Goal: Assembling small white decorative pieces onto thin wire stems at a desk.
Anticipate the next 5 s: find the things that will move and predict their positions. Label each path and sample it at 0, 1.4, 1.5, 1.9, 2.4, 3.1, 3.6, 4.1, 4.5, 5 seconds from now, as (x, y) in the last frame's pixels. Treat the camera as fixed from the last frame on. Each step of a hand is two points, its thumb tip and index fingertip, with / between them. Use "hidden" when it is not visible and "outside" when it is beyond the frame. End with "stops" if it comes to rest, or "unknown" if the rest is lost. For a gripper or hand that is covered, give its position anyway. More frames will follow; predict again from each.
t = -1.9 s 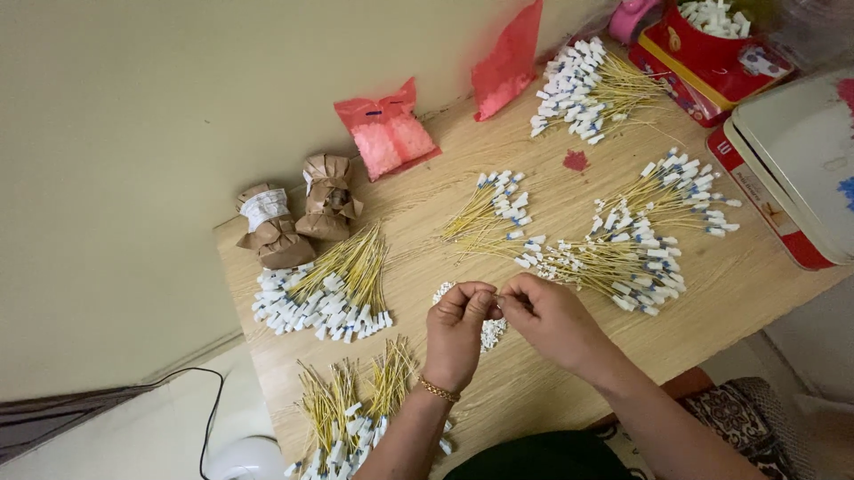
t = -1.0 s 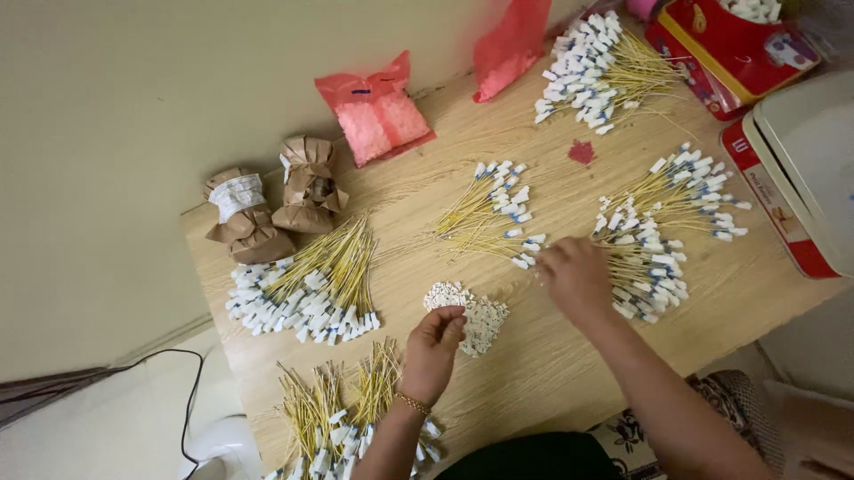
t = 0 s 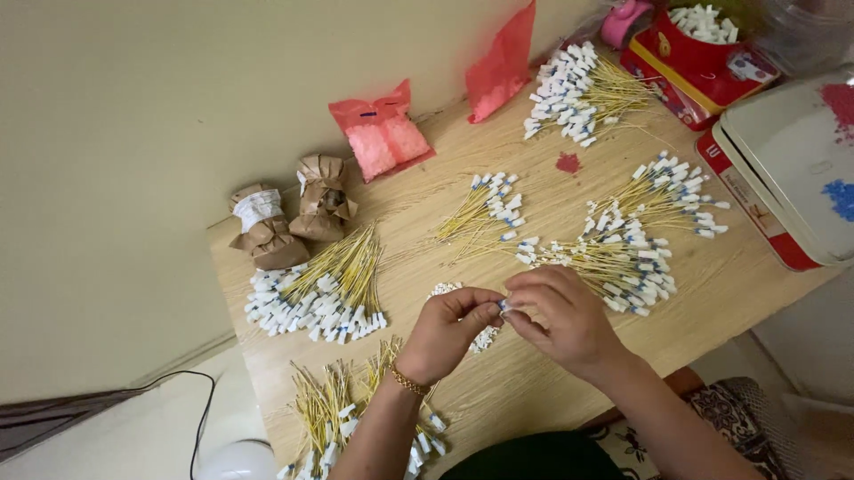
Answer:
yellow wire stem with white and blue tip: (499, 307) (492, 303) (492, 302) (484, 300) (508, 291) (504, 295) (511, 295) (505, 303) stops
left hand: (497, 311)/(504, 302) (487, 310)/(489, 305) (484, 311)/(486, 305) (476, 301)/(477, 305) (446, 287)/(443, 280) (460, 290)/(457, 293) (463, 279)/(462, 274) (482, 307)/(486, 290) (479, 303)/(482, 292) (481, 301)/(489, 294)
right hand: (510, 309)/(509, 300) (498, 311)/(495, 309) (497, 311)/(496, 310) (492, 311)/(490, 309) (510, 303)/(508, 301) (508, 301)/(506, 304) (516, 303)/(512, 305) (510, 312)/(507, 316) (512, 317)/(511, 325) (511, 315)/(511, 318)

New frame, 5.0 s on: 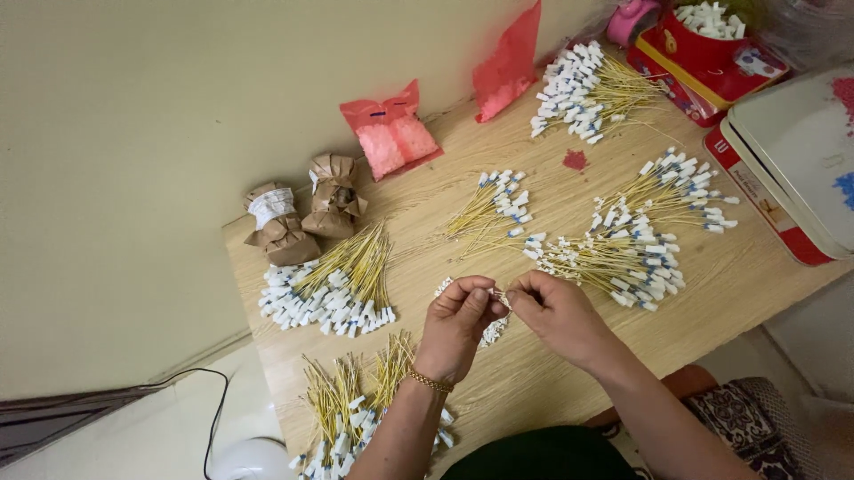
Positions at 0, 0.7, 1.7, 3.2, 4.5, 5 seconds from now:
left hand: (482, 290)/(490, 283) (483, 294)/(491, 287) (485, 295)/(494, 291) (488, 295)/(496, 289) (462, 303)/(465, 295) (493, 266)/(486, 249)
right hand: (511, 303)/(511, 305) (512, 303)/(513, 307) (516, 306)/(518, 310) (509, 304)/(511, 306) (512, 244)/(509, 235) (503, 262)/(495, 253)

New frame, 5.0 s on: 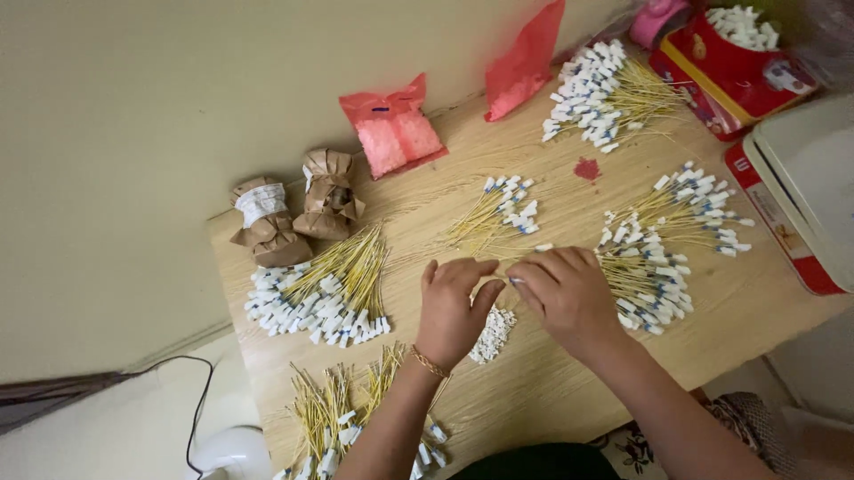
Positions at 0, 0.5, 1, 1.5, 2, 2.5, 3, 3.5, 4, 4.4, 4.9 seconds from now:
yellow wire stem with white and blue tip: (503, 277) (532, 302) (555, 307) (516, 319) (517, 311) (518, 309) (532, 293) (529, 295) (528, 308) (534, 324) (539, 323)
small white plastic piece: hidden hidden hidden hidden hidden hidden hidden hidden (515, 306) (528, 323) (524, 323)
left hand: (505, 286)/(498, 266) (500, 309)/(503, 311) (496, 324)/(500, 321) (505, 324)/(508, 324) (498, 321)/(502, 314) (499, 311)/(501, 310) (492, 297)/(490, 293) (494, 291)/(492, 288) (510, 313)/(507, 298) (519, 325)/(520, 315) (516, 327)/(518, 313)
right hand: (517, 282)/(509, 272) (577, 314)/(569, 304) (622, 320)/(615, 303) (525, 331)/(523, 327) (530, 328)/(528, 326) (529, 321)/(528, 319) (537, 305)/(539, 304) (537, 302)/(535, 306) (536, 319)/(537, 324) (547, 343)/(547, 344) (553, 346)/(555, 346)

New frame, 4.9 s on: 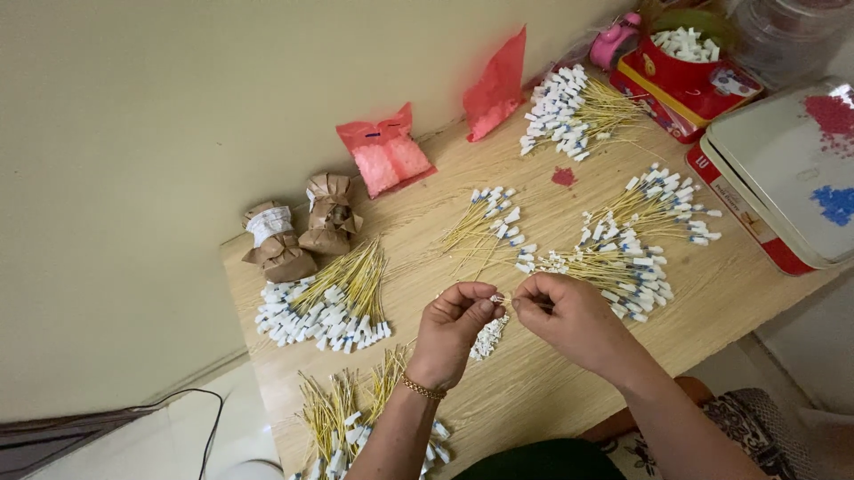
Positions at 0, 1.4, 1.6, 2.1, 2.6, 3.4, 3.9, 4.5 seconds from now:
yellow wire stem with white and blue tip: (511, 300) (513, 303) (512, 302) (513, 299) (506, 293) (497, 296) (527, 294) hidden
small white plastic piece: (496, 299) (499, 301) (500, 299) (506, 299) (499, 290) (491, 296) (516, 297) hidden
left hand: (490, 303)/(491, 291) (489, 301)/(494, 290) (489, 300)/(493, 289) (496, 306)/(501, 296) (492, 297)/(495, 284) (487, 304)/(490, 296) (478, 319)/(482, 308) (439, 323)/(441, 313)
right hand: (520, 312)/(523, 314) (517, 310)/(521, 313) (520, 312)/(524, 313) (521, 311)/(523, 310) (512, 303)/(511, 308) (503, 301)/(502, 305) (529, 293)/(535, 303) (498, 248)/(489, 240)

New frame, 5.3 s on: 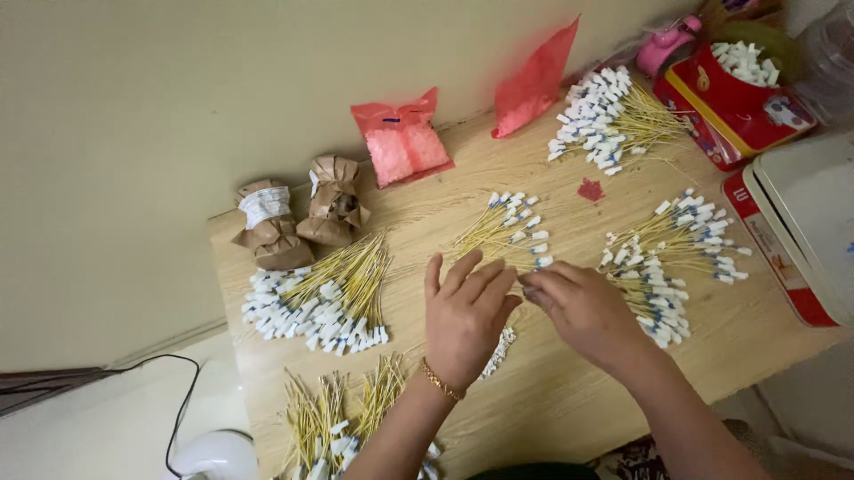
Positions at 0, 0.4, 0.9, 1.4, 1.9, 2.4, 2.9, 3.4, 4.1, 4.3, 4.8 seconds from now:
yellow wire stem with white and blue tip: (516, 281) (535, 317) (516, 340) (520, 334) (515, 334) (491, 316) (512, 314) (508, 313) (520, 328) (524, 338) (529, 346)
small white plastic piece: hidden hidden hidden hidden hidden hidden hidden hidden (506, 320) (514, 335) (518, 343)
left hand: (521, 296)/(515, 272) (491, 329)/(492, 325) (509, 348)/(508, 344) (508, 342)/(504, 333) (501, 338)/(497, 330) (486, 317)/(483, 316) (461, 301)/(457, 298) (465, 302)/(461, 303) (504, 327)/(501, 318) (511, 343)/(508, 329) (508, 343)/(507, 332)
right hand: (532, 296)/(525, 286) (604, 319)/(585, 307) (526, 352)/(522, 348) (534, 345)/(528, 347) (531, 344)/(526, 348) (502, 328)/(500, 325) (517, 325)/(517, 323) (513, 325)/(513, 325) (525, 342)/(524, 340) (534, 351)/(532, 351) (539, 364)/(541, 360)

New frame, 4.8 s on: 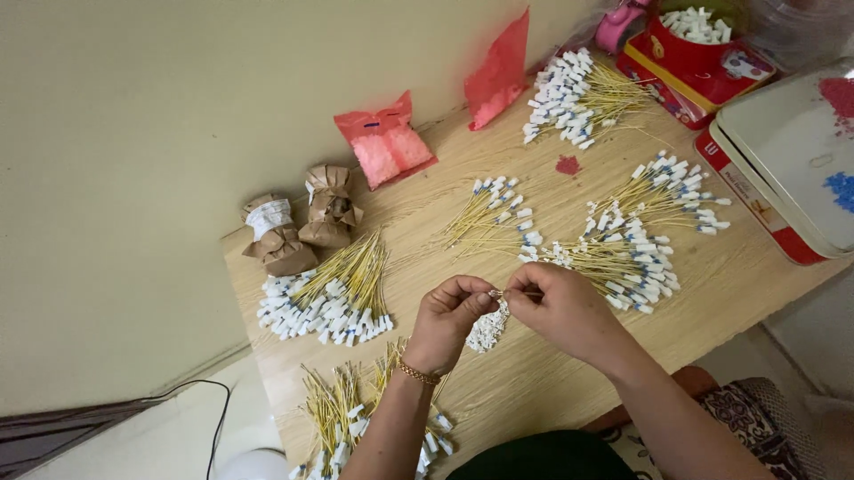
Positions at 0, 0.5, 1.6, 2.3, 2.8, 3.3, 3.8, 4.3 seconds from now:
yellow wire stem with white and blue tip: hidden hidden hidden (462, 292) (474, 284) (501, 285) (491, 298) (492, 292)
left hand: (488, 296)/(487, 288) (489, 295)/(489, 286) (487, 294)/(486, 287) (470, 294)/(459, 289) (485, 286)/(480, 279) (479, 307)/(481, 301) (482, 305)/(485, 305) (484, 299)/(485, 294)
right hand: (512, 306)/(515, 304) (513, 305)/(517, 304) (500, 296)/(501, 301) (583, 250)/(588, 247) (488, 280)/(485, 272) (538, 266)/(531, 260) (501, 305)/(501, 304) (503, 303)/(500, 303)

